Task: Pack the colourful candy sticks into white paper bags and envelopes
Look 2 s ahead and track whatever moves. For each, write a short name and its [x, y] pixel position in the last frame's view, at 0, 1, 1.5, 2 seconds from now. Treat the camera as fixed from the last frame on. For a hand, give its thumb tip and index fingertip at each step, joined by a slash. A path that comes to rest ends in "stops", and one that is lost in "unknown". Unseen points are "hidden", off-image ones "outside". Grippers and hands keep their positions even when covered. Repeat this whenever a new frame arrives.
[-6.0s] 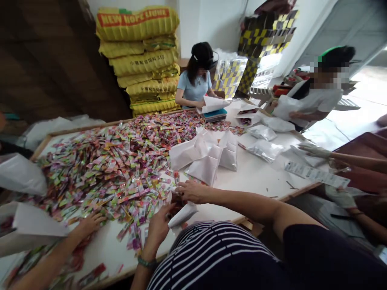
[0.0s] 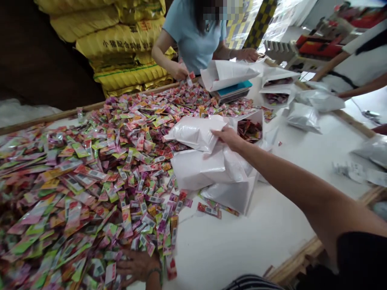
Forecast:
white paper envelope: [195, 133] [193, 139] [195, 141] [232, 143]
handful of colourful candy sticks: hidden [212, 145] [211, 143] [187, 152]
right hand: [219, 126]/[220, 137] [212, 141]/[209, 136] [212, 148]/[210, 149] [193, 176]/[190, 157]

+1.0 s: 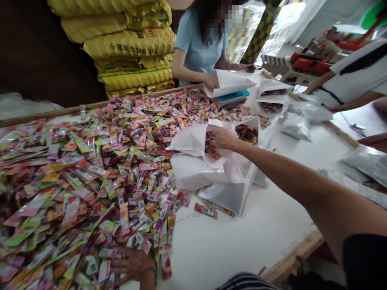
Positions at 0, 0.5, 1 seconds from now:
white paper envelope: [193, 140] [195, 142] [231, 140]
handful of colourful candy sticks: [211, 147] [210, 144] [190, 147]
right hand: [211, 143]/[208, 138] [211, 150]/[209, 150] [195, 168]/[193, 153]

